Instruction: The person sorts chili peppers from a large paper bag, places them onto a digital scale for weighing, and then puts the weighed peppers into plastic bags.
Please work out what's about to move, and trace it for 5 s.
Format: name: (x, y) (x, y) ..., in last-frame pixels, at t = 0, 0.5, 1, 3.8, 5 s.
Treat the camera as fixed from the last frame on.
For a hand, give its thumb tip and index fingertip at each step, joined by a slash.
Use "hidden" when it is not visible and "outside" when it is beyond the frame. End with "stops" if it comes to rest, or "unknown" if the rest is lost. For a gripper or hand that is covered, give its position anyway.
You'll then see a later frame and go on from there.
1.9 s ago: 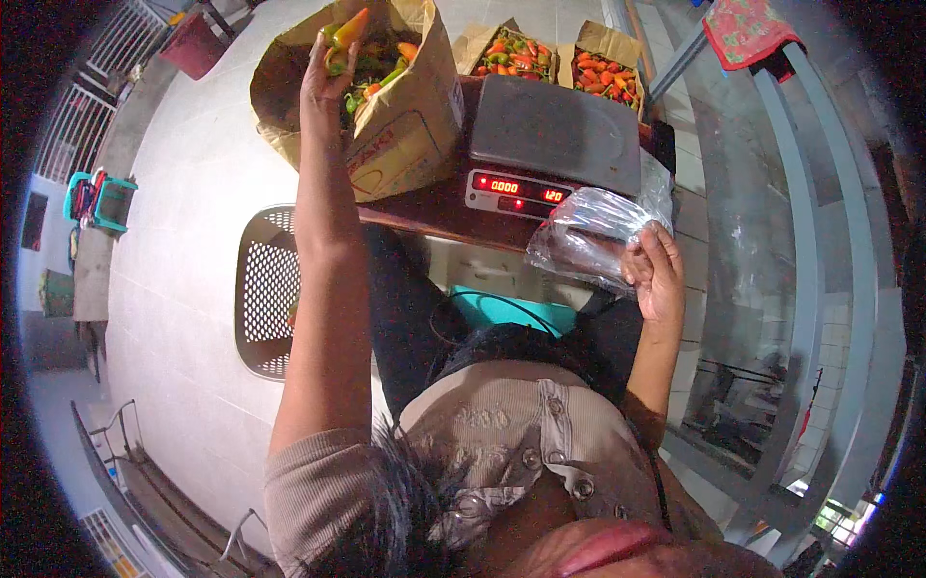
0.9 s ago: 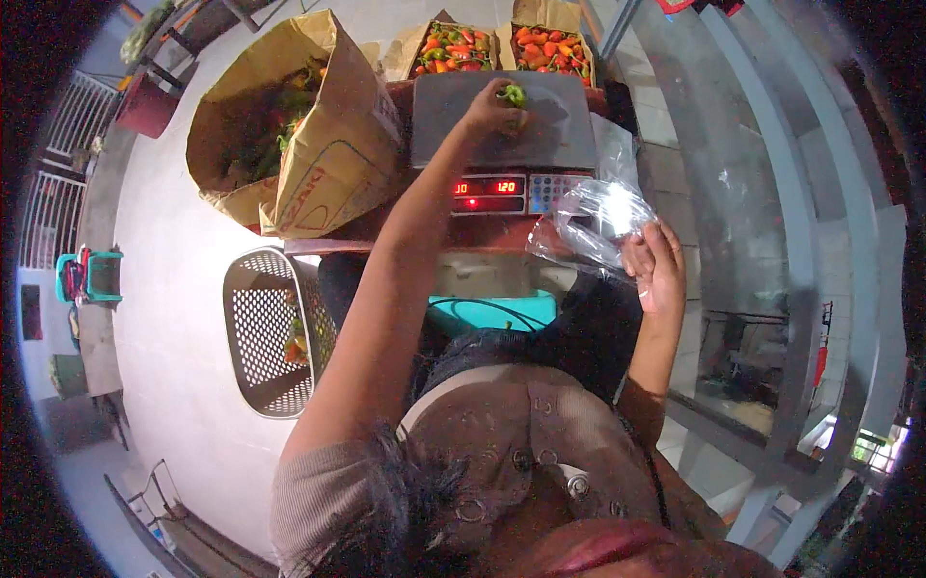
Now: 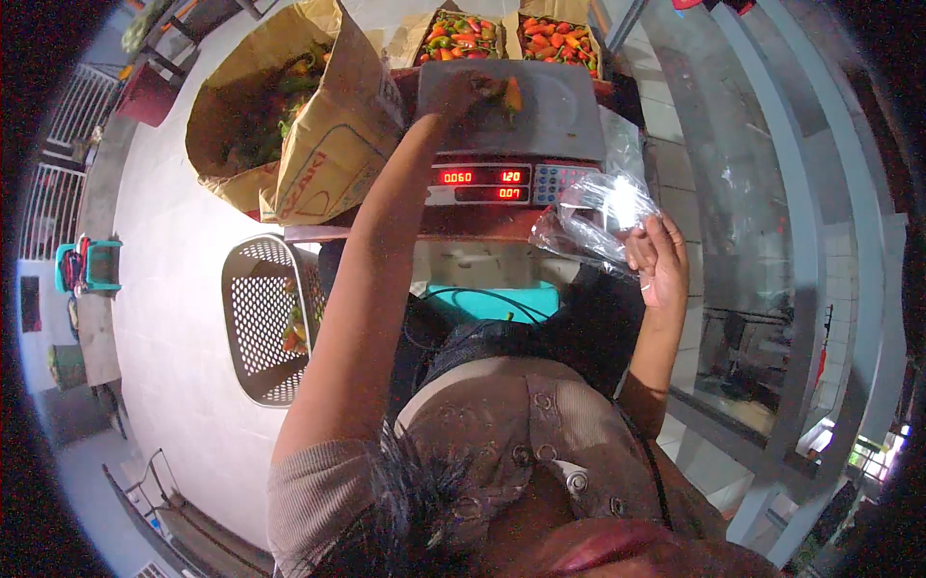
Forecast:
yellow-orange pepper with green stem: (512, 97) (532, 101) (522, 110) stops
left hand: (490, 89)/(489, 76) (504, 90)/(505, 79) (505, 80)/(496, 63) (288, 16)/(299, 17) (489, 112)/(478, 96)
right hand: (654, 224)/(647, 212) (660, 223)/(648, 227) (660, 222)/(650, 223) (638, 208)/(628, 205) (655, 219)/(642, 224)

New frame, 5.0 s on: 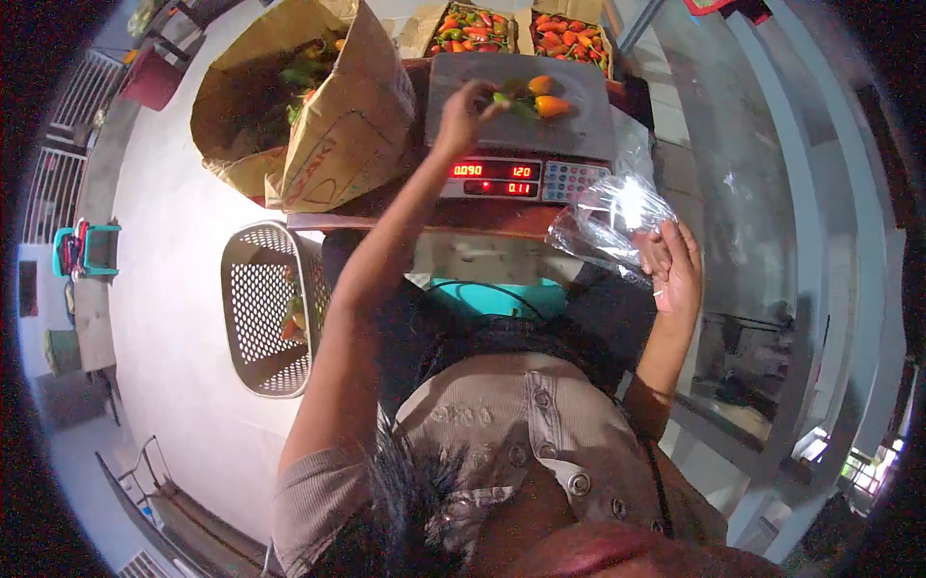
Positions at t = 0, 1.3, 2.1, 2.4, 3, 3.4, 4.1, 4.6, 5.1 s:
clear plastic bag: (611, 225) (610, 224) (607, 221) (611, 221) (621, 226) (615, 225) (623, 232) (614, 209) (613, 263)
pointed green pepper: (514, 105) (530, 120) stops
left hand: (510, 105)/(500, 88) (411, 246)/(421, 239) (314, 81)/(322, 72) (362, 82)/(365, 66) (320, 56)/(298, 29) (368, 52)/(365, 29) (284, 67)/(271, 66) (283, 64)/(277, 64) outside/(278, 0)
right hand: (675, 228)/(661, 232) (672, 222)/(659, 231) (671, 217)/(662, 226) (673, 212)/(660, 226) (676, 218)/(665, 230) (672, 216)/(662, 230) (679, 226)/(669, 237) (641, 233)/(640, 208) (675, 262)/(679, 246)

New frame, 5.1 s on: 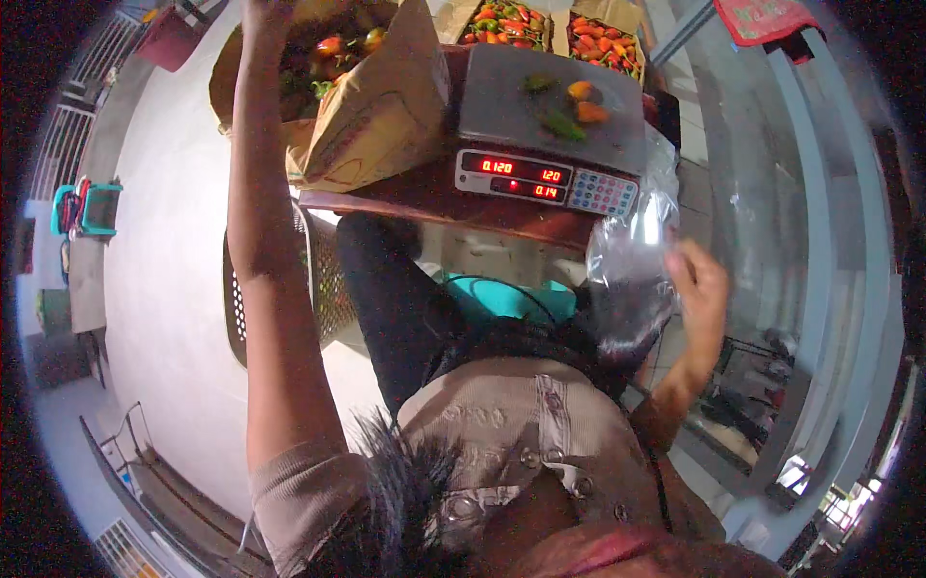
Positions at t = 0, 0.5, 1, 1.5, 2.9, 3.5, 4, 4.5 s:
clear plastic bag: (631, 275) (706, 393) (670, 285) (663, 282) (640, 249) (695, 337) (645, 262) (660, 279)
slender red-orange pepper: hidden (560, 66) (555, 82) (553, 92) hidden hidden hidden hidden
left hand: outside (539, 53)/(532, 54) (530, 74)/(522, 72) (519, 80)/(513, 71) (337, 44)/(335, 36) (278, 5)/outside outside (572, 85)/(571, 78)
right hand: (689, 281)/(694, 265) (710, 273)/(706, 284) (739, 288)/(734, 276) (729, 271)/(714, 277) (683, 246)/(677, 246) (722, 291)/(710, 276) (689, 249)/(680, 249) (704, 272)/(692, 264)

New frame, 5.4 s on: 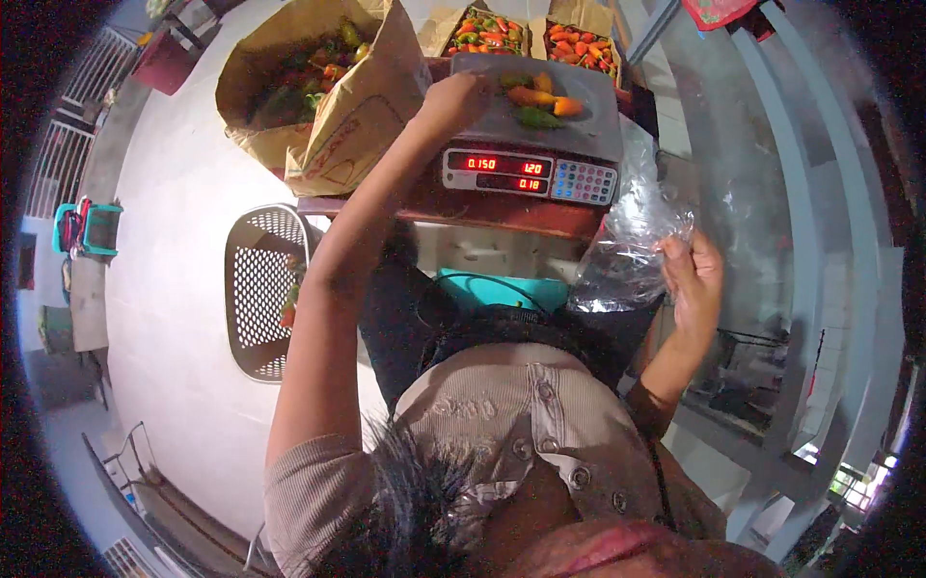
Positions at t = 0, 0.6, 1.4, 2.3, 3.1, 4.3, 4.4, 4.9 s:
clear plastic bag: (632, 257) (625, 249) (598, 225) (612, 247) (636, 256) (549, 210) (536, 208) (469, 196)
red-orange pepper: hidden hidden hidden (457, 10) (538, 102) stops
left hand: (487, 95)/(488, 91) (540, 99)/(538, 88) (312, 22)/(320, 25) (417, 15)/(431, 13) (526, 96)/(530, 82) (549, 184)/(550, 187) (532, 211)/(537, 197) (460, 202)/(457, 189)
right hand: (671, 238)/(661, 237) (669, 230)/(661, 221) (637, 206)/(629, 209) (656, 229)/(648, 223) (674, 241)/(666, 233) (545, 249)/(544, 234) (526, 257)/(523, 242) (538, 100)/(528, 75)

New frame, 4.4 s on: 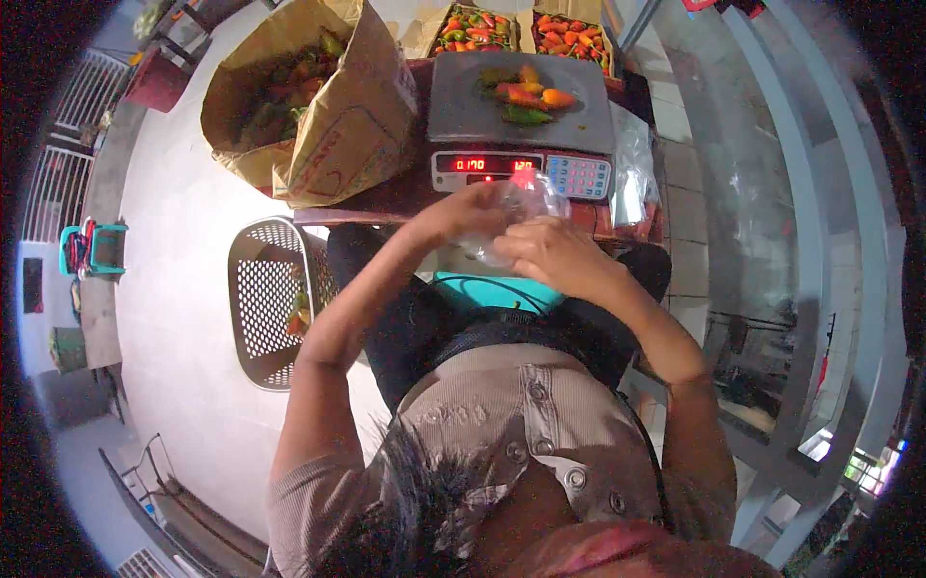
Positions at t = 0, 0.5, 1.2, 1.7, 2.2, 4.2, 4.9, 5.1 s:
clear plastic bag: (521, 211) (454, 202) (457, 194) (457, 195) (449, 190) (418, 188) (464, 180) (478, 193)
pointed green pepper: (525, 116) (525, 116) (525, 116) (525, 116) (525, 114) (418, 202) hidden hidden
long orange pepper: (518, 88) (518, 88) (518, 88) (518, 88) (518, 88) (511, 92) (491, 187) (498, 181)
left hand: (517, 215)/(523, 199) (445, 209)/(442, 196) (448, 199)/(447, 188) (450, 195)/(444, 185) (442, 181)/(436, 177) (389, 162)/(403, 170) (455, 152)/(461, 167) (477, 161)/(482, 173)
right hand: (513, 263)/(508, 248) (521, 96)/(508, 72) (529, 105)/(512, 75) (529, 117)/(514, 97) (527, 124)/(525, 99) (520, 89)/(514, 81) (487, 200)/(489, 169) (494, 192)/(488, 178)

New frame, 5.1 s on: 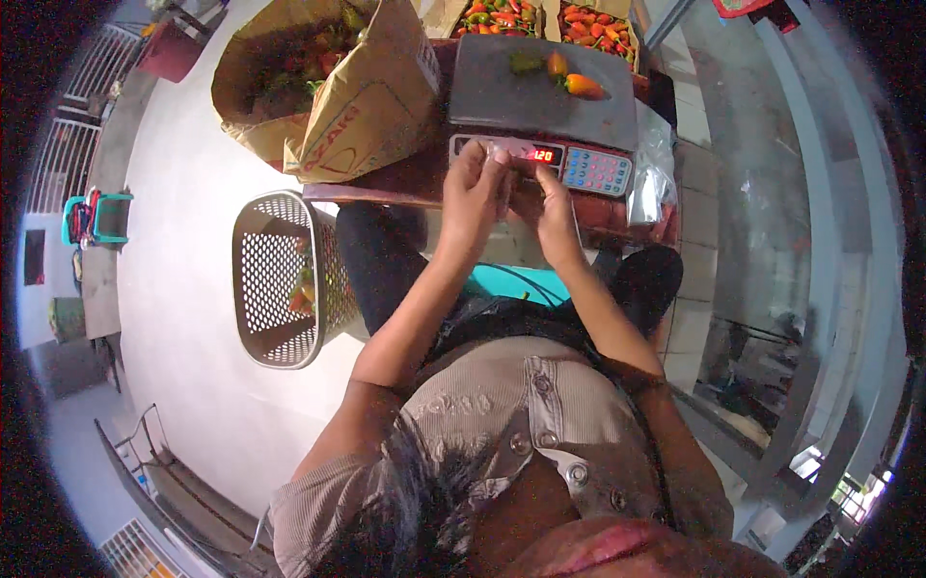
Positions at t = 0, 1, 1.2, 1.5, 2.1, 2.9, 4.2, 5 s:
clear plastic bag: (502, 181) (470, 172) (460, 174) (484, 175) (467, 179) (463, 154) (484, 128) (492, 138)
yellow-orange pepper with green stem: (583, 87) (583, 87) (583, 87) (583, 87) (580, 84) (504, 111) (481, 132) hidden
small green pepper: (525, 62) (520, 61) (518, 53) (517, 170) hidden hidden hidden hidden
left hand: (504, 148)/(507, 161) (440, 138)/(449, 148) (430, 141)/(439, 150) (465, 141)/(471, 153) (434, 143)/(441, 155) (439, 108)/(449, 113) (443, 100)/(448, 113) (478, 114)/(479, 121)
right hand: (517, 181)/(511, 166) (529, 57)/(519, 47) (523, 58)/(523, 45) (521, 180)/(527, 151) (592, 91)/(590, 70) (510, 131)/(519, 92) (560, 55)/(570, 40) (490, 145)/(484, 128)

